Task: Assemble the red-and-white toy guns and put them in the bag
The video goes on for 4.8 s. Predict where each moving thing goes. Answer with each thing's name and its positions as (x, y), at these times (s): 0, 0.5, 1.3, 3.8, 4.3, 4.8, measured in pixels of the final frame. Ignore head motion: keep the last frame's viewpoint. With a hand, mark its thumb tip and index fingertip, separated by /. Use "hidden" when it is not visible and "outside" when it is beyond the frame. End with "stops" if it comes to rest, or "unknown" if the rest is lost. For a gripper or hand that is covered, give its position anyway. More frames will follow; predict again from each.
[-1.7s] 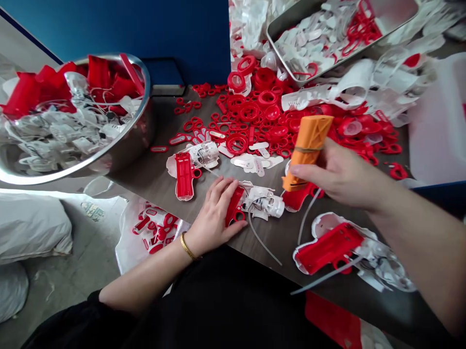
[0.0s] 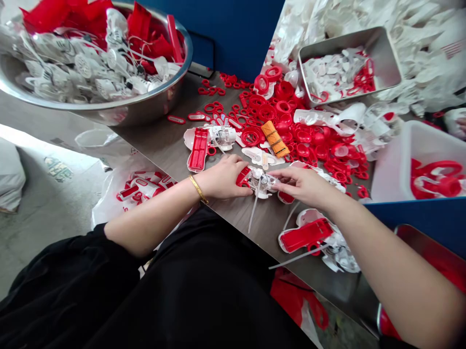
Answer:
red-and-white toy gun half shell: (253, 179) (247, 186) (252, 185) (244, 186) stops
left hand: (252, 192)/(249, 169) (248, 201)/(253, 167) (246, 206)/(254, 202) (268, 181)/(278, 171) (129, 40)/(116, 13) outside
right hand: (273, 184)/(265, 174) (265, 193)/(265, 186) (263, 187)/(265, 181) unknown

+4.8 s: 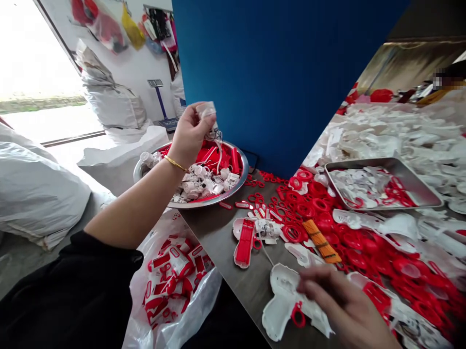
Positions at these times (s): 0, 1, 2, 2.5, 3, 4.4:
red-and-white toy gun half shell: (291, 300) (291, 300) (291, 300) (291, 300) (291, 300) (298, 312)
white motor unit with tube: (209, 118) (285, 269) (296, 249) (296, 251) (296, 253) (327, 296)
red battery compartment: hidden outside (286, 306) (289, 309) (287, 311) (289, 329)
left hand: (213, 116)/(212, 107) (295, 286)/(287, 264) (290, 258)/(291, 239) (291, 260)/(292, 243) (292, 263)/(293, 244) (324, 304)/(320, 277)
right hand: (303, 276)/(297, 274) outside (301, 287)/(302, 293) (302, 289)/(306, 296) (287, 291)/(298, 288) (317, 319)/(314, 314)

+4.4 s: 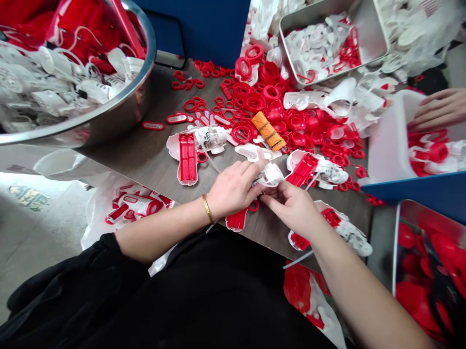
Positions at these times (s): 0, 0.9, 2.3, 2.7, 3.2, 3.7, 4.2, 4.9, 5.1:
red-and-white toy gun half shell: (249, 197) (248, 196) (249, 195) (248, 195) (244, 192) (243, 187) stops
white motor unit with tube: (270, 175) (269, 176) (272, 194) (273, 197) (269, 191) (270, 189) (268, 174) (269, 187) (269, 188)
red battery compartment: (238, 212) (236, 213) (236, 204) (236, 205) (234, 203) (234, 199) stops
left hand: (266, 183)/(265, 163) (263, 182)/(264, 163) (253, 207)/(249, 180) (258, 204)/(250, 180) (259, 200)/(249, 179) (261, 197)/(249, 177) (257, 198)/(248, 178) (260, 194)/(247, 177) (259, 193)/(247, 177)
right hand: (262, 196)/(260, 193) (257, 197)/(261, 198) (272, 199)/(263, 178) (270, 207)/(273, 183) (276, 198)/(273, 185) (276, 196)/(270, 184) (277, 184)/(272, 173) (279, 191)/(269, 180) (278, 192)/(268, 180)

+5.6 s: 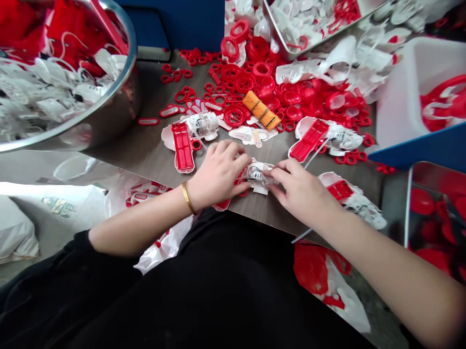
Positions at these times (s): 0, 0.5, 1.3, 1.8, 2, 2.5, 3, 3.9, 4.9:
orange battery tester with rubber bands: (261, 111) (261, 111) (261, 111) (261, 111) (258, 110) (271, 135) (301, 130) (262, 133) (255, 128)
red battery compartment: (229, 193) (233, 172) (228, 197) (226, 196) (227, 194) (237, 177) (232, 171) (233, 178) (234, 175)
left hand: (252, 185)/(249, 164) (249, 207)/(257, 188) (252, 174)/(253, 170) (260, 185)/(251, 166) (255, 182)/(253, 154) (234, 177)/(244, 162) (233, 169)/(233, 160) (249, 197)/(236, 152) (250, 193)/(234, 149)
right hand: (269, 185)/(262, 175) (264, 184)/(262, 174) (246, 190)/(240, 189) (275, 213)/(265, 218) (265, 119)/(266, 113) (265, 125)/(262, 134) (287, 130)/(286, 133) (246, 142)/(254, 133) (249, 132)/(253, 124)

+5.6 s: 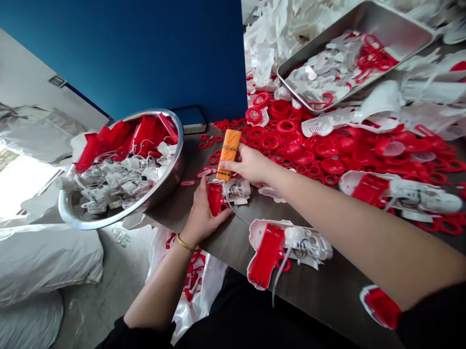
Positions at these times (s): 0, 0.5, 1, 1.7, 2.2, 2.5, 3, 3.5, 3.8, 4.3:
orange battery tester with rubber bands: (229, 154) (223, 158) (223, 158) (222, 158) (221, 157) (354, 127) outside outside outside outside
red-and-white toy gun assembly: (384, 305) (384, 305) (384, 305) (384, 305) (384, 305) (384, 305) (461, 312) (436, 297) stops
left hand: (232, 210)/(208, 173) (232, 211)/(208, 171) (232, 211)/(210, 172) (234, 211)/(212, 172) (233, 210)/(212, 172) (232, 205)/(214, 167) outside (465, 343)/(460, 270) outside/(464, 272) outside/(457, 271)
right hand: (221, 165)/(226, 156) (213, 165)/(218, 159) (213, 167)/(219, 161) (213, 167)/(218, 161) (212, 164)/(217, 157) (309, 158)/(316, 139) outside outside outside outside

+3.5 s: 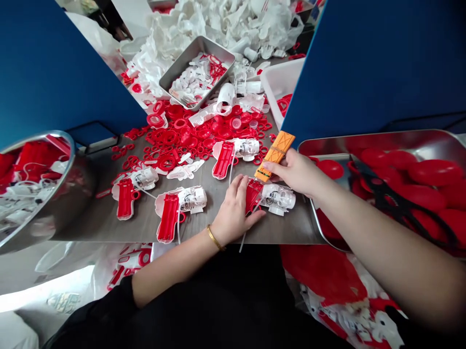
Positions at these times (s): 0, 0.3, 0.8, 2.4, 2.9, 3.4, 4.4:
left hand: (265, 211)/(251, 176) (265, 211)/(251, 175) (268, 212)/(251, 177) (264, 210)/(252, 176) (270, 213)/(250, 177) (265, 210)/(251, 178) (266, 214)/(263, 201)

